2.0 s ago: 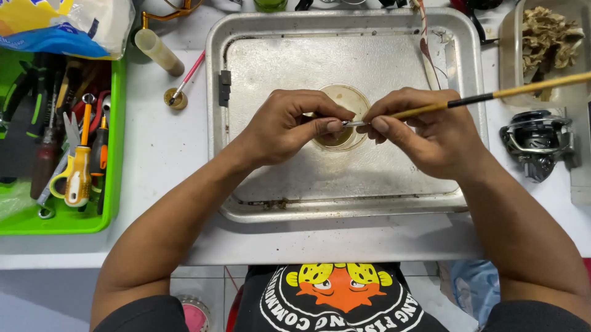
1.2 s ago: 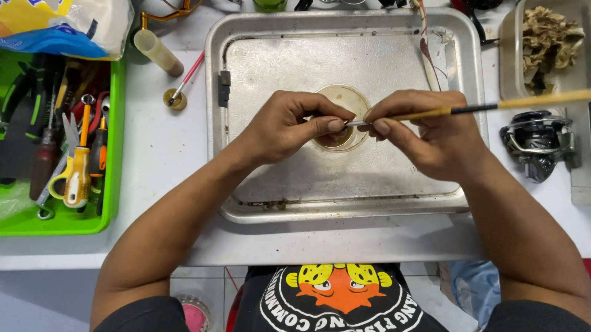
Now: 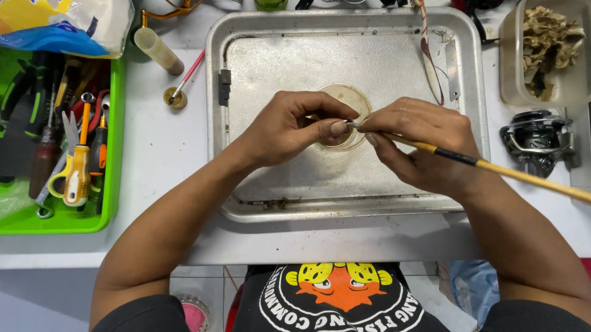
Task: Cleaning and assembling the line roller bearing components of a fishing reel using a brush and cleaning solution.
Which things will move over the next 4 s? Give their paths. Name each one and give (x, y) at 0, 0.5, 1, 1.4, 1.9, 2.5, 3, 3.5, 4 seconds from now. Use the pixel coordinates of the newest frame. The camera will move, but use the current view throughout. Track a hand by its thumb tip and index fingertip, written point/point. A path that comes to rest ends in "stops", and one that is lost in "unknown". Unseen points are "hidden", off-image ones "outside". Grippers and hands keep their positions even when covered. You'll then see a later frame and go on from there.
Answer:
long yellow-handled paintbrush: (459, 158) (480, 107) (484, 72) (460, 159) (497, 119) (446, 213) (460, 165) (484, 126) (465, 107)
right hand: (365, 132)/(362, 128) (377, 125)/(369, 120) (389, 110)/(376, 111) (364, 139)/(361, 133) (394, 123)/(385, 120) (358, 142)/(356, 135) (363, 138)/(361, 127) (379, 129)/(374, 124) (373, 132)/(363, 126)

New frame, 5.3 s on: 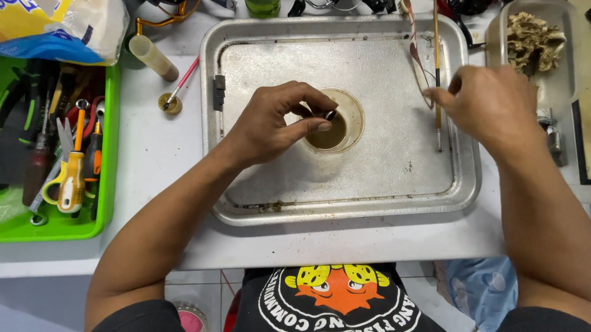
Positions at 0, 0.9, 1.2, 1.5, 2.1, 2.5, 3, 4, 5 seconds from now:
red and white toothbrush: (415, 52) (381, 131) (367, 123) (376, 119) (391, 119) (390, 115) (395, 111) stops
small black line roller part: (330, 115) (319, 100) (321, 105) (320, 103) (321, 106) (321, 109) stops
left hand: (328, 125)/(333, 107) (323, 109)/(321, 92) (322, 117)/(321, 98) (322, 116)/(321, 97) (323, 119)/(319, 98) (326, 122)/(321, 104) (323, 119)/(325, 100) stops
right hand: (424, 93)/(458, 110) (389, 139)/(397, 128) (376, 132)/(391, 122) (385, 128)/(394, 118) (401, 127)/(399, 115) (395, 124)/(393, 113) (402, 116)/(403, 106) (402, 121)/(400, 111) (404, 115)/(402, 103)

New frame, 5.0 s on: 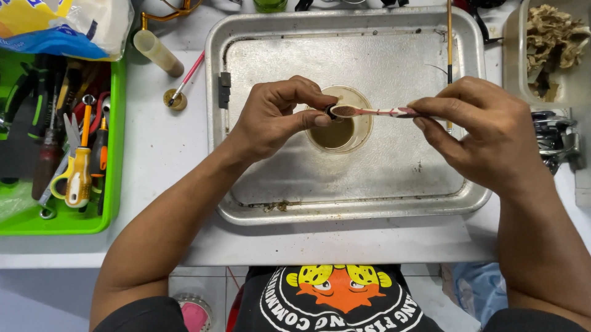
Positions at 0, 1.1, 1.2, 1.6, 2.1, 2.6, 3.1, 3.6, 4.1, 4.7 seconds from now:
red and white toothbrush: (406, 113) (403, 115) (407, 110) (405, 112) (407, 110) (405, 114) (399, 121) (403, 111) (405, 112) (430, 104)
left hand: (328, 121)/(332, 100) (328, 118)/(336, 99) (327, 117)/(334, 100) (327, 115)/(334, 102) (327, 113)/(336, 103) (326, 117)/(330, 95) (327, 121)/(324, 101) (332, 123)/(331, 100) (330, 118)/(327, 88) (336, 121)/(334, 107)
right hand: (413, 116)/(412, 103) (410, 120)/(409, 109) (414, 113)/(413, 103) (411, 114)/(412, 104) (416, 111)/(415, 103) (413, 117)/(413, 106) (407, 129)/(402, 117) (411, 113)/(412, 104) (412, 116)/(412, 106) (439, 116)/(435, 103)

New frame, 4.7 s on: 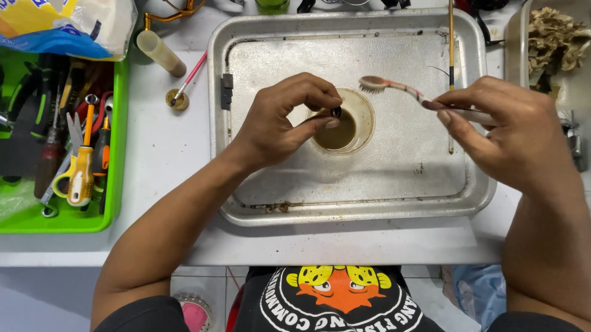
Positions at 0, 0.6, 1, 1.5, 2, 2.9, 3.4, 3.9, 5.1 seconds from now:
red and white toothbrush: (431, 104) (415, 106) (414, 108) (418, 110) (381, 114) hidden hidden hidden (361, 94)
small black line roller part: (336, 113) (334, 122) (333, 127) (332, 133) (332, 133) hidden hidden hidden (337, 120)
left hand: (338, 121)/(335, 107) (341, 129)/(321, 135) (346, 126)/(320, 137) (341, 109)/(327, 117) (338, 165)/(314, 71) (336, 169)/(313, 73) (338, 169)/(313, 71) (338, 168)/(312, 71) (333, 129)/(336, 117)
right hand: (441, 116)/(437, 103) (423, 116)/(430, 109) (424, 117)/(428, 110) (423, 119)/(436, 112) (383, 111)/(395, 95) (338, 127)/(345, 128) (341, 141)/(345, 139) (343, 134)/(355, 136) (342, 121)/(349, 119)

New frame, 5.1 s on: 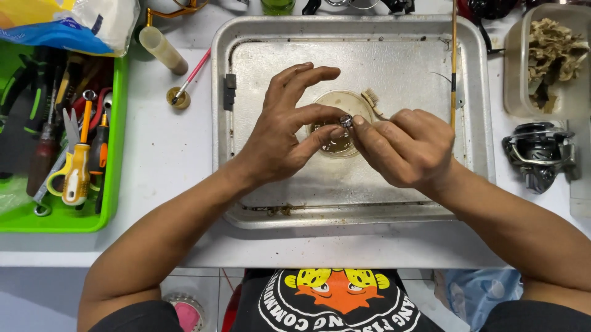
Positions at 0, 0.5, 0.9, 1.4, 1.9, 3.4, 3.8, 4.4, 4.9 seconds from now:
small black line roller part: (346, 122) (344, 134) (346, 142) (357, 117) (358, 118) (346, 127) (346, 127) (341, 121) (337, 127)
crumpled stained tissue wad: hidden hidden hidden hidden hidden hidden hidden (566, 54) outside
left hand: (341, 130)/(344, 119) (343, 143)/(345, 127) (346, 151)/(346, 125) (330, 126)/(326, 101) (326, 120)/(323, 105) (345, 136)/(344, 110) (345, 134)/(341, 117) (340, 130)/(336, 111) (337, 136)/(332, 117)
right hand: (351, 122)/(358, 121) (345, 139)/(346, 126) (346, 145)/(347, 133) (354, 131)/(361, 111) (349, 126)/(360, 112) (357, 122)/(336, 123) (533, 18)/(532, 10) (574, 63)/(577, 46) outside

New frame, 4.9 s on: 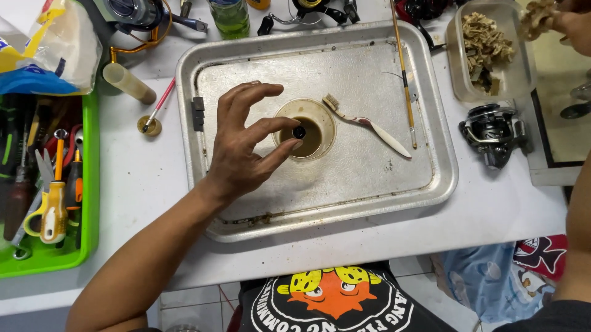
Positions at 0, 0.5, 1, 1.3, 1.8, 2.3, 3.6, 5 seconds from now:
small black line roller part: (299, 132) (310, 150) (330, 200) (329, 202) (330, 221) (342, 236) (342, 226) (295, 184)
crumpled stained tissue wad: (538, 18) (448, 55) (344, 153) (345, 155) (357, 169) (359, 187) (329, 190) hidden
left hand: (301, 141)/(294, 124) (308, 160)/(307, 140) (327, 208)/(332, 194) (326, 210)/(333, 194) (327, 229)/(336, 214) (337, 246)/(347, 232) (338, 236)/(351, 219) (293, 194)/(298, 175)
right hand: (541, 19)/(547, 17) (464, 43)/(468, 33) (353, 140)/(349, 132) (369, 140)/(363, 131) (387, 146)/(378, 141) (370, 177)/(353, 176) (367, 168)/(353, 166) unknown

